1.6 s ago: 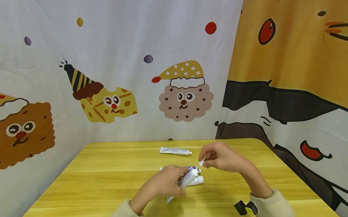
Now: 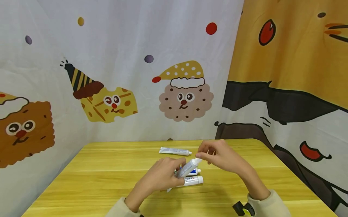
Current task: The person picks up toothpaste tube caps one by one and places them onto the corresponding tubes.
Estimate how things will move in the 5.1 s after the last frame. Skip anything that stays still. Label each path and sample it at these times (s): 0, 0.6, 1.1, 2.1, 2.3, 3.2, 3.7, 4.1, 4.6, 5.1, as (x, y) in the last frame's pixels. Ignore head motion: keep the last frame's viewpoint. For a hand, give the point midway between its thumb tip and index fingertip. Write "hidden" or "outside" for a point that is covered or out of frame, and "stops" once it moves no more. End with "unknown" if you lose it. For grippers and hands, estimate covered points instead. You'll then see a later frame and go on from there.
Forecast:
small white toothpaste tube: (183, 172) (182, 172) (182, 169) (185, 164) (180, 157) (179, 160) (180, 161) (186, 160) (186, 160) hidden
small white cap: (198, 160) (197, 160) (197, 157) (199, 151) (193, 147) (192, 159) (193, 160) (193, 160) (193, 160) hidden
blue and green Crest toothpaste tube: (191, 172) (191, 172) (191, 172) (191, 172) (191, 172) (191, 172) (191, 172) (186, 168) (184, 167) (184, 160)
left hand: (184, 177) (184, 176) (183, 174) (187, 167) (182, 161) (180, 162) (181, 162) (183, 174) (182, 173) (184, 166)
right hand: (199, 158) (200, 162) (199, 159) (202, 151) (209, 143) (213, 144) (212, 149) (210, 159) (212, 162) (211, 153)

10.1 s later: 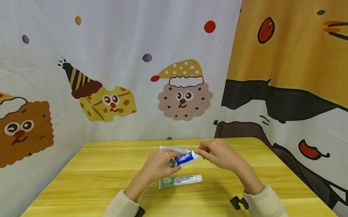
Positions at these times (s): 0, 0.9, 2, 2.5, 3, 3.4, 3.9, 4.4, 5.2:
white Crest toothpaste cap: (197, 154) (195, 155) (196, 152) (196, 163) stops
silver-white toothpaste tube: (174, 149) (174, 149) (174, 149) (174, 149) (174, 149) (174, 149) (181, 149) (180, 143) (177, 145)
wide white cap: (208, 149) (208, 149) (208, 149) (208, 149) (208, 149) (208, 149) (205, 149) (206, 148) (199, 141)
left hand: (183, 163) (182, 163) (182, 160) (181, 168) (182, 170) (182, 155) (179, 152) (178, 147) (180, 152)
right hand: (198, 155) (198, 156) (204, 151) (204, 147) (205, 147) (203, 143) (205, 152) (207, 149) (199, 143)

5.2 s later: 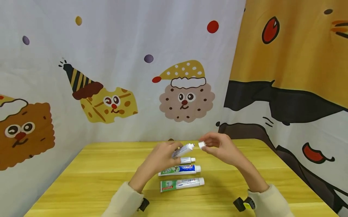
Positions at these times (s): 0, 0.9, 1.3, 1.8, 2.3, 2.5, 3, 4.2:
silver-white toothpaste tube: (180, 152) (181, 157) (180, 158) (182, 160) (181, 159) (182, 159) (182, 160) (181, 162)
wide white cap: (202, 145) (197, 151) (197, 153) (199, 156) (198, 154) (199, 153) (200, 155) (198, 156)
left hand: (182, 155) (183, 159) (184, 159) (185, 160) (185, 159) (185, 160) stops
right hand: (202, 146) (198, 152) (197, 154) (201, 154) (201, 157) (199, 154) (199, 156) (201, 158)

